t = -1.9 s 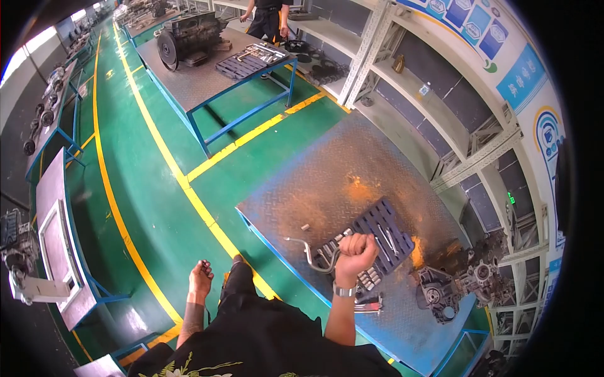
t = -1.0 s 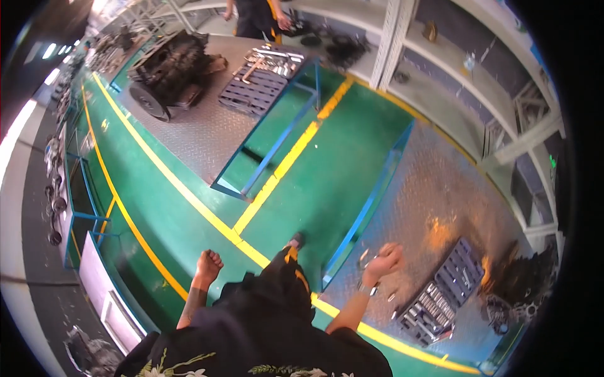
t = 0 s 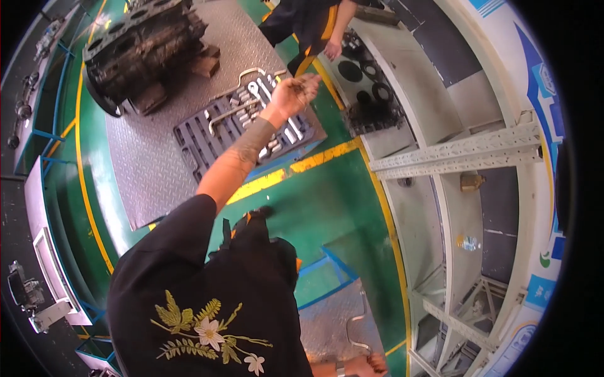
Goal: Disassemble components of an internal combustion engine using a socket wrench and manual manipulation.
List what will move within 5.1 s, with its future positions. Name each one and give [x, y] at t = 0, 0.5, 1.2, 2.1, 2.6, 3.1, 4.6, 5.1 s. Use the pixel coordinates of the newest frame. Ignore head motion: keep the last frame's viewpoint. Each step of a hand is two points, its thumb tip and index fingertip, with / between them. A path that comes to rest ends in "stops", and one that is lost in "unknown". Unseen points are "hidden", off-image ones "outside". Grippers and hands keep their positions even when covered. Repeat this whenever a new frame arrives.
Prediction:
metal speed-handle socket wrench: [349, 332] [367, 325] [379, 351] outside outside outside outside outside
left hand: [298, 80]/[314, 75] [378, 126]/[382, 128] [447, 273]/[445, 274] outside outside outside outside outside
right hand: [389, 371]/[376, 371] [381, 354]/[377, 349] [361, 372]/[364, 364] outside unknown

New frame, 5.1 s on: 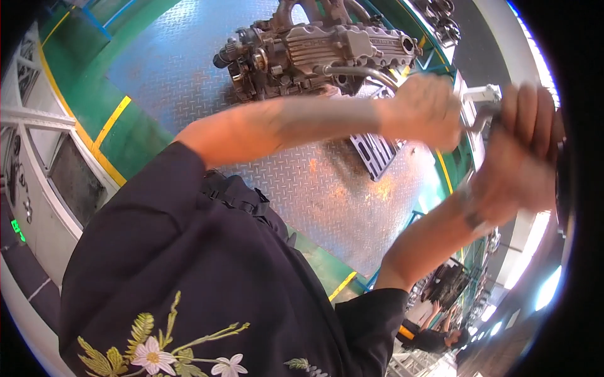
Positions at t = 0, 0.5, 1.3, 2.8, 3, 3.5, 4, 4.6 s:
metal speed-handle socket wrench: [415, 99] [427, 111] [231, 54] [324, 48] [328, 18] [334, 35] [360, 80] [352, 247]
left hand: [448, 115]/[433, 104] [430, 84]/[409, 90] [279, 71]/[283, 50] [301, 64]/[297, 47] [301, 65]/[297, 49] [299, 63]/[296, 47] [297, 63]/[296, 53] [321, 133]/[316, 134]

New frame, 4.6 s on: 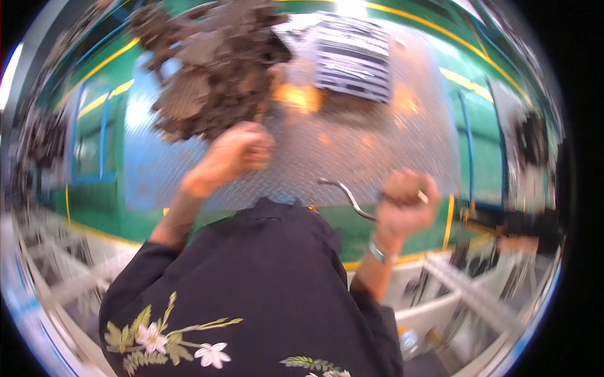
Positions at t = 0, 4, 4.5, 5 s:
metal speed-handle socket wrench: [361, 212] hidden outside outside
left hand: [256, 133]/[255, 138] [283, 20]/outside outside outside

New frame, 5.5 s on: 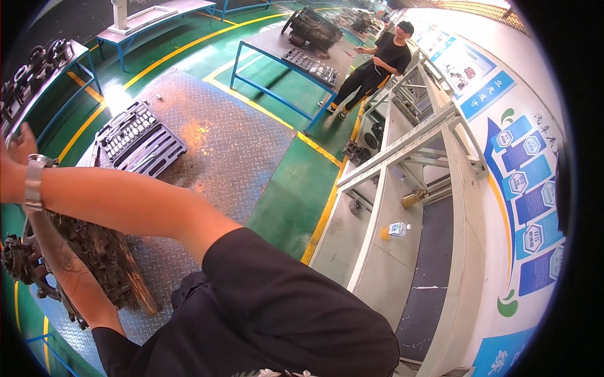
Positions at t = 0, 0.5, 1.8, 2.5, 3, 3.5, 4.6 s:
metal speed-handle socket wrench: [13, 139] hidden [22, 209] [29, 181] [34, 165] [61, 168] [245, 219]
left hand: [32, 166]/[18, 163] [50, 159]/[38, 149] [30, 181]/[22, 189] [44, 251]/[41, 251] [58, 209]/[52, 204] [58, 212]/[50, 217] [177, 260]/[182, 262]

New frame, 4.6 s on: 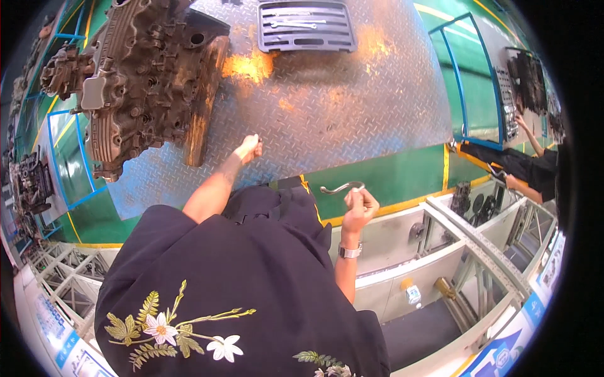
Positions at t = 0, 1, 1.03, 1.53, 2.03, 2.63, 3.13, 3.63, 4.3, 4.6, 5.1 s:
metal speed-handle socket wrench: [353, 186] [297, 137] [298, 138] [313, 153] [55, 33] [10, 103] hidden hidden [45, 90] [16, 89] [32, 71]
left hand: [258, 133]/[261, 139] [134, 193]/[137, 183] [128, 190]/[130, 179] [104, 157]/[106, 154] [95, 201]/[98, 184] [22, 89]/[35, 65] unknown
right hand: [356, 188]/[355, 204] [352, 114]/[352, 122] [356, 119]/[355, 126] [365, 146]/[361, 151] unknown

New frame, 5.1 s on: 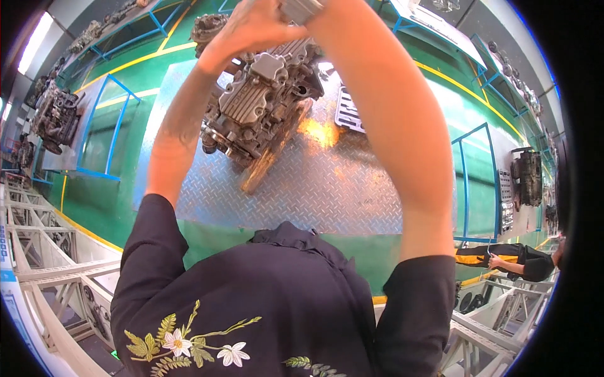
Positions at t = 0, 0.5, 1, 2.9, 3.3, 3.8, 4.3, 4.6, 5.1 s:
metal speed-handle socket wrench: outside [297, 7] outside [261, 11] [265, 34] [292, 5] [400, 165] [362, 196] [353, 186]
left hand: [306, 23]/[296, 7] [277, 11]/[266, 7] [288, 19]/[290, 11] [240, 37]/[230, 32] [256, 59]/[256, 51] [265, 60]/[261, 54] [267, 54]/[264, 47] [260, 58]/[252, 58] [260, 57]/[251, 57]

